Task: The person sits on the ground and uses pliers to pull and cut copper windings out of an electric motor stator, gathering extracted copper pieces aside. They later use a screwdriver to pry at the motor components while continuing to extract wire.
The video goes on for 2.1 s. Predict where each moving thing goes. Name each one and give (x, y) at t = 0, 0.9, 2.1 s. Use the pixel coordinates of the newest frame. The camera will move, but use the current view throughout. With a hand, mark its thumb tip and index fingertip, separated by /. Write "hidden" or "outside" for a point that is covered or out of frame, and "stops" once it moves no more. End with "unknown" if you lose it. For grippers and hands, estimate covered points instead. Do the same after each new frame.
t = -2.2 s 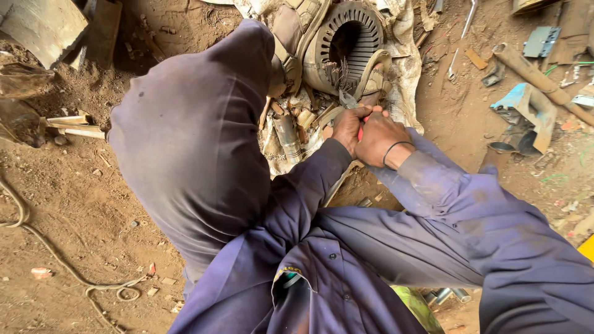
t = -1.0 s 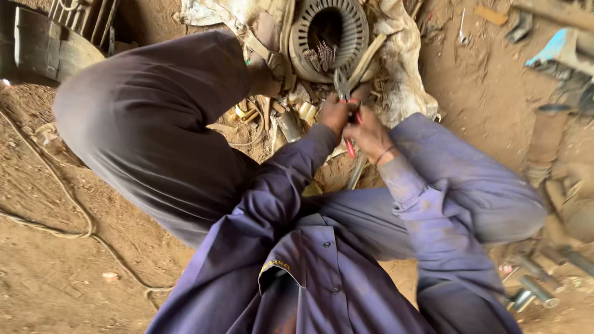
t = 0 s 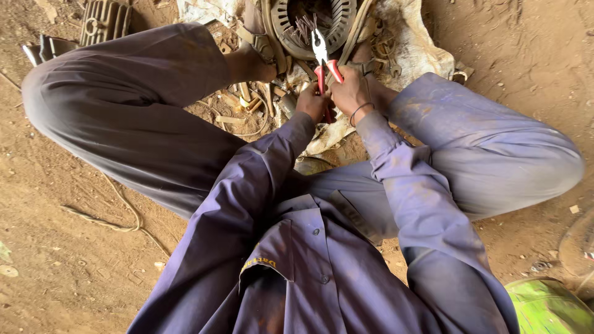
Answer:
red-handled pliers: (324, 67) (307, 96) (348, 83)
left hand: (330, 89)/(330, 87) (318, 104)/(314, 105) (379, 146)/(380, 142)
right hand: (332, 81)/(322, 75) (325, 108)/(326, 107) (347, 97)/(361, 97)

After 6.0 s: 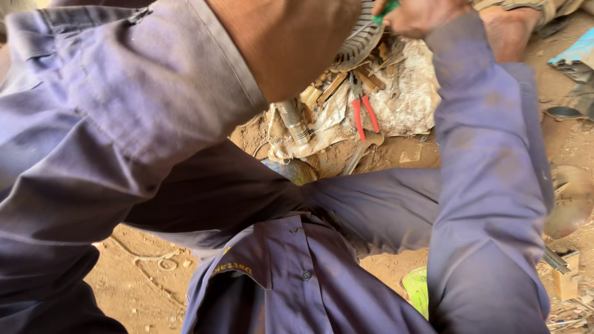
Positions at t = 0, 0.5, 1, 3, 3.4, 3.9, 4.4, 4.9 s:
green-handled screwdriver: (383, 11) (365, 6) hidden (339, 124) (284, 125) (286, 114) (287, 104) (282, 93)
right hand: (386, 21)/(376, 14) (378, 10)/(368, 3) outside (342, 142)/(351, 129) (276, 133)/(275, 128) (275, 114)/(276, 113) (270, 92)/(273, 104) (267, 80)/(269, 101)

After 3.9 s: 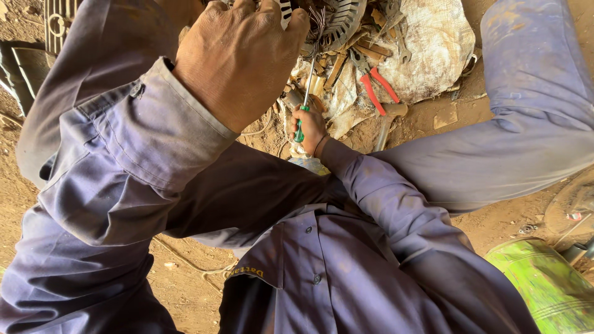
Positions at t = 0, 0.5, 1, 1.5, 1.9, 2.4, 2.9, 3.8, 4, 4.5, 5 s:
green-handled screwdriver: (304, 108) (302, 98) (294, 88) (275, 105) (284, 72) (279, 65) (280, 67) (287, 66) (295, 58) (294, 53) (295, 64)
left hand: (279, 42)/(285, 14) (278, 46)/(289, 9) (275, 56)/(289, 10) (261, 103)/(244, 82) (275, 96)/(265, 78) (267, 73)/(264, 67) (271, 81)/(269, 76) (284, 81)/(281, 85) (295, 65)/(287, 79) (291, 50)/(281, 56) (293, 78)/(289, 67)
right hand: (294, 111)/(295, 109) (283, 91)/(289, 101) (277, 80)/(284, 99) (269, 70)/(275, 88) (278, 62)/(260, 78) (259, 102)/(267, 96) (282, 120)/(281, 109) (330, 120)/(323, 108) (322, 129)/(318, 119) (322, 126)/(319, 116) (314, 133)/(311, 120)

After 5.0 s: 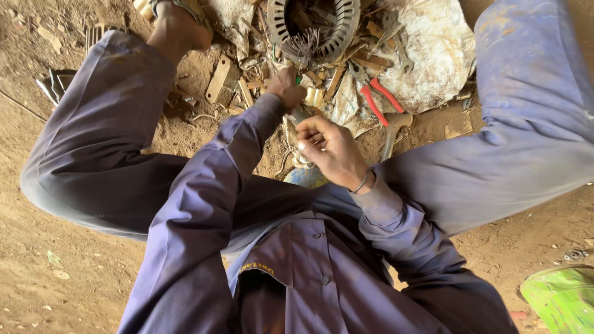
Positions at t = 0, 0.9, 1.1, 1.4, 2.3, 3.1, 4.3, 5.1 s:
green-handled screwdriver: (299, 78) (286, 66) (288, 65) (294, 66) (307, 50) (284, 103) (299, 94) hidden
left hand: (296, 91)/(294, 81) (277, 61)/(279, 60) (282, 59)/(278, 48) (284, 57)/(282, 53) (304, 67)/(303, 63) (272, 120)/(272, 111) (293, 114)/(286, 117) (319, 142)/(313, 141)
right hand: (300, 144)/(298, 132) (332, 107)/(333, 97) (334, 110)/(335, 103) (330, 105)/(332, 97) (326, 106)/(327, 95) (323, 104)/(323, 93) (326, 96)/(327, 87) (340, 43)/(344, 32)

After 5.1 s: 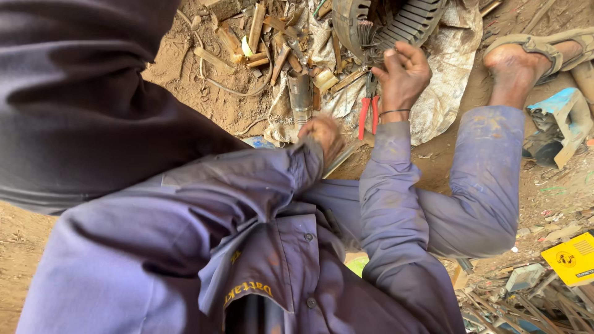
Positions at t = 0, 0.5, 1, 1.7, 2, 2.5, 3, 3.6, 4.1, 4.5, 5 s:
left hand: (315, 129)/(310, 124) (328, 141)/(322, 137) (326, 154)/(320, 150) (328, 155)/(323, 151) (328, 157)/(323, 153) (329, 160)/(322, 156) (313, 156)/(305, 153) (286, 156)/(283, 159) (295, 144)/(286, 147) (293, 135)/(287, 136) (291, 124)/(285, 127)
right hand: (390, 51)/(397, 43) (397, 52)/(403, 34) (393, 38)/(388, 43) (391, 34)/(388, 46) (372, 68)/(375, 54) (360, 86)/(358, 58) (369, 91)/(380, 81) (350, 65)/(340, 54) (347, 53)/(344, 53) (349, 45)/(348, 39) (344, 56)/(345, 60)

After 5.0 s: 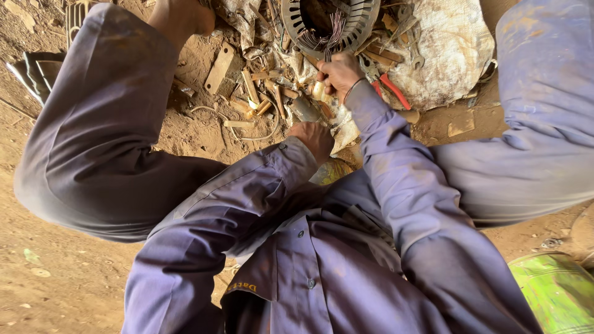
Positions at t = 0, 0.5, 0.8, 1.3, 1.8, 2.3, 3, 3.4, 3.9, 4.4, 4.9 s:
red-handled pliers: (382, 80) (382, 80) (382, 80) (383, 82) (368, 85) (359, 91) (349, 87) (352, 80) (348, 84) stops
green-handled screwdriver: hidden hidden (300, 105) (310, 103) (295, 108) (280, 112) stops
left hand: (315, 143)/(311, 148) (303, 117)/(302, 108) (282, 102)/(278, 103) (293, 113)/(292, 112) (317, 106)/(311, 104) (348, 122)/(345, 110) (340, 120)/(342, 110) (337, 122)/(335, 105) (338, 58)/(353, 73) (363, 73)/(365, 76) (358, 78)/(364, 79)
right hand: (323, 66)/(325, 68) (353, 57)/(351, 56) (378, 60)/(378, 58) (372, 98)/(381, 93) (361, 87)/(376, 83) (351, 98)/(349, 97) (339, 97)/(351, 100) (343, 90)/(351, 88) (345, 94)/(347, 99) (349, 94)/(352, 90) (347, 82)/(345, 83)

